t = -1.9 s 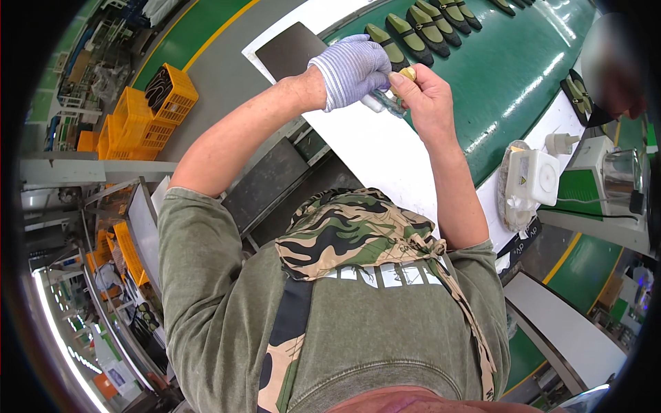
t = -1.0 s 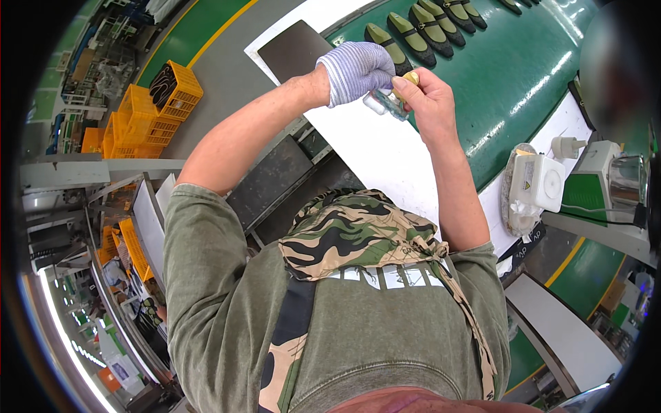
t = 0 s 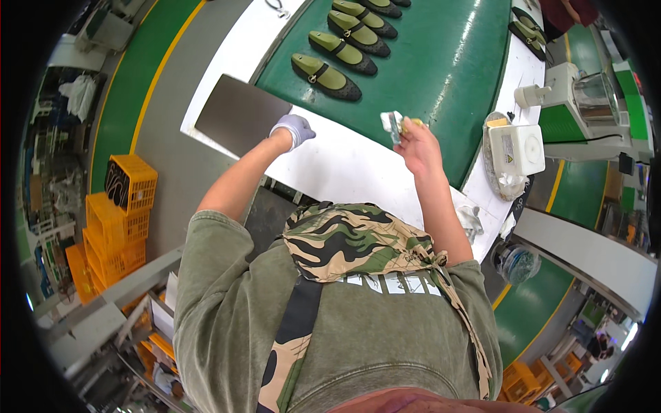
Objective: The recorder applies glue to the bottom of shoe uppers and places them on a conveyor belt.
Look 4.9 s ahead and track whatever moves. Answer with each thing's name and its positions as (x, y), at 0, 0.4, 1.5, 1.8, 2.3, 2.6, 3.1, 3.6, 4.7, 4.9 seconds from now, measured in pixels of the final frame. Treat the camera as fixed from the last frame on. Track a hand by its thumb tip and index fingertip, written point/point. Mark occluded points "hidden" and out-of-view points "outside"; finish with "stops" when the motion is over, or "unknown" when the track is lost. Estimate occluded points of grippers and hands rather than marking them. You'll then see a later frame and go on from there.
yellow-handled glue brush: (400, 126) (451, 165) (514, 184) (516, 189) (501, 169) (475, 160) (457, 136) (424, 173) (239, 227) (188, 213)
black shoe upper on green last: (326, 77) (335, 77) (370, 132) (404, 127) (471, 181) (471, 215) (423, 213) (392, 212) (219, 289) (212, 298)
left hand: (313, 133)/(308, 126) (315, 87)/(335, 73) (323, 113)/(338, 109) (355, 125)/(363, 110) (432, 166)/(452, 146) (438, 184)/(450, 146) (396, 158)/(405, 136) (386, 177)/(386, 148) (220, 239)/(239, 215) (211, 253)/(226, 232)
right hand: (408, 118)/(407, 122) (458, 164)/(458, 168) (517, 190)/(520, 189) (516, 191)/(519, 193) (510, 171)/(509, 171) (485, 158)/(484, 157) (460, 138)/(465, 135) (430, 170)/(434, 162) (237, 224)/(237, 210) (192, 218)/(192, 206)

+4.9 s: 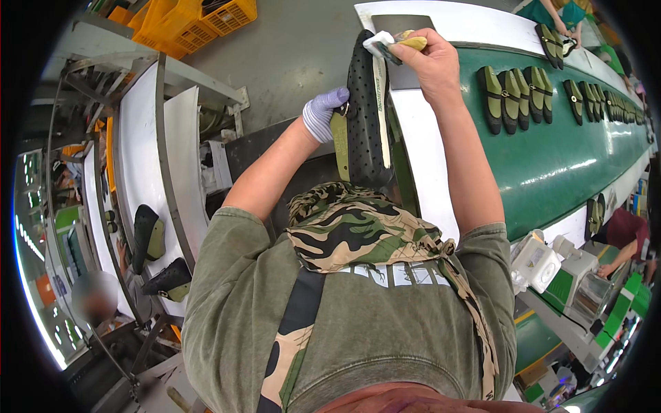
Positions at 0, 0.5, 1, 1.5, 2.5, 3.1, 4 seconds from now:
yellow-handled glue brush: (391, 45) (356, 119) (363, 107) (362, 131) (487, 135) (511, 187) (526, 185)
black shoe upper on green last: (367, 112) (319, 109) (298, 117) (287, 132) (114, 179) hidden hidden
black shoe upper on green last: (490, 99) (490, 99) (490, 99) (490, 99) (490, 99) (490, 99) (511, 95)
left hand: (341, 90)/(367, 94) (292, 92)/(318, 86) (265, 110)/(308, 78) (238, 135)/(271, 95) (100, 155)/(95, 160) (444, 82)/(458, 70) (507, 106)/(518, 98)
right hand: (392, 52)/(402, 47) (359, 124)/(366, 111) (370, 112)/(375, 101) (370, 130)/(375, 117) (497, 140)/(498, 139) (517, 189)/(515, 192) (530, 187)/(528, 192)

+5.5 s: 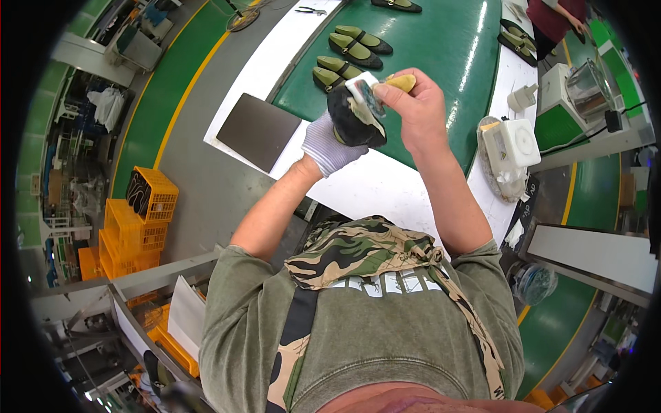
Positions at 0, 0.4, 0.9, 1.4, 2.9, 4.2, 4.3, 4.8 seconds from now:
yellow-handled glue brush: (376, 91) (365, 96) (350, 172) (280, 181) (337, 117) (491, 196) (515, 208) (522, 193)
black shoe upper on green last: (354, 116) (351, 151) (319, 175) (259, 201) hidden hidden hidden hidden
black shoe upper on green last: (328, 80) (328, 80) (328, 80) (328, 80) (328, 80) (361, 75) (360, 78) (345, 92)
left hand: (371, 143)/(363, 115) (344, 164)/(360, 137) (306, 175)/(318, 154) (256, 203)/(268, 178) (125, 216)/(118, 211) (341, 82)/(350, 75) (337, 89)/(345, 78) (324, 106)/(321, 94)
right hand: (381, 85)/(390, 84) (372, 101)/(386, 95) (357, 184)/(364, 167) (285, 185)/(285, 171) (343, 108)/(344, 113) (496, 195)/(497, 200) (517, 206)/(517, 211) (521, 197)/(523, 198)

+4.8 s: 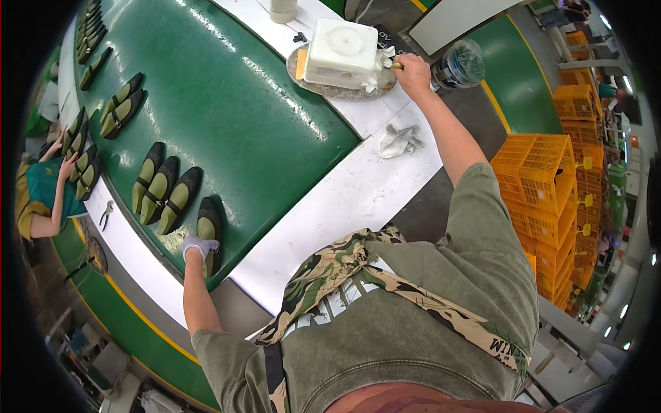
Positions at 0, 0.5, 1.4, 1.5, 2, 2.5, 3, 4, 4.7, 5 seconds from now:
yellow-handled glue brush: (393, 63) (390, 63) (400, 61) (414, 61) (299, 175) (289, 239) (283, 320) (296, 360) (344, 395) (319, 395)
black shoe upper on green last: (209, 233) (221, 244) (243, 245) (247, 238) (298, 296) (302, 296) (292, 291) (317, 357) (336, 389) (375, 409)
left hand: (215, 245)/(201, 242) (208, 248)/(211, 235) (231, 266)/(222, 239) (248, 257)/(233, 238) (324, 252)/(259, 239) (276, 286)/(260, 262) (323, 273)/(289, 269) (304, 370)/(292, 349) (332, 397)/(323, 390) (383, 412)/(372, 410)
right hand: (396, 67)/(398, 65) (398, 71)/(397, 69) (403, 67)/(407, 64) (412, 66)/(417, 63) (309, 167)/(305, 151) (294, 238)/(287, 223) (289, 322)/(275, 308) (301, 359)/(293, 355) (345, 393)/(337, 397) (322, 394)/(313, 395)

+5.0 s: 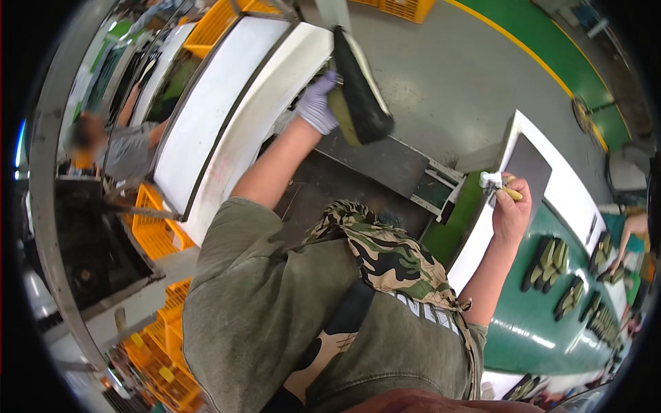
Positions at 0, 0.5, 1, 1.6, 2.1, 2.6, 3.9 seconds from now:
yellow-handled glue brush: (499, 186) (495, 183) (513, 278) (478, 353) (482, 350) (530, 329) (528, 312)
black shoe upper on green last: (358, 89) (155, 153) hidden hidden hidden hidden hidden
black shoe upper on green last: (537, 263) (537, 263) (537, 263) (523, 255) (526, 256) (529, 270) (499, 264)
left hand: (329, 72)/(348, 69) (164, 147)/(169, 141) (264, 102)/(253, 92) (527, 263)/(534, 269) (533, 265)/(540, 262) (526, 306)/(539, 314) (505, 295)/(519, 290)
right hand: (499, 194)/(508, 190) (501, 188)/(507, 186) (516, 278)/(517, 278) (478, 356)/(475, 358) (484, 352)/(480, 355) (531, 329)/(528, 333) (531, 315)/(535, 318)

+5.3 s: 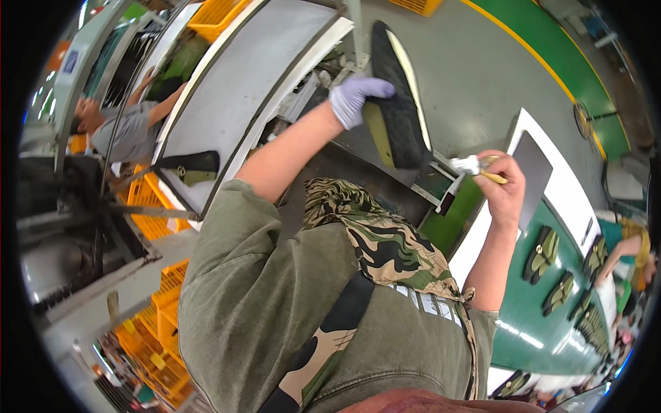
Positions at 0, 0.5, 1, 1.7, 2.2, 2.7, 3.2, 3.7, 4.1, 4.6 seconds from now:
yellow-handled glue brush: (476, 168) (519, 221) (518, 307) (480, 343) (510, 331) (515, 333) (529, 332) (521, 340) (532, 349) (536, 311)
black shoe upper on green last: (398, 98) (217, 113) hidden hidden hidden hidden hidden hidden hidden hidden
black shoe upper on green last: (537, 254) (537, 254) (537, 254) (534, 252) (533, 254) (549, 280) (529, 304) (518, 323) (513, 311) (514, 290)
left hand: (383, 86)/(397, 80) (186, 100)/(194, 100) (447, 86)/(446, 67) (538, 245)/(541, 253) (533, 246)/(537, 244) (541, 286)/(550, 286) (521, 312)/(536, 316) (516, 327)/(533, 328) (494, 320)/(518, 314) (525, 292)/(524, 287)
right hand: (479, 179)/(492, 176) (519, 225)/(525, 227) (516, 309)/(518, 312) (481, 345)/(478, 348) (510, 334)/(507, 337) (515, 335)/(512, 338) (530, 333)/(528, 336) (523, 341)/(521, 343) (534, 352)/(533, 352) (533, 316)/(537, 318)

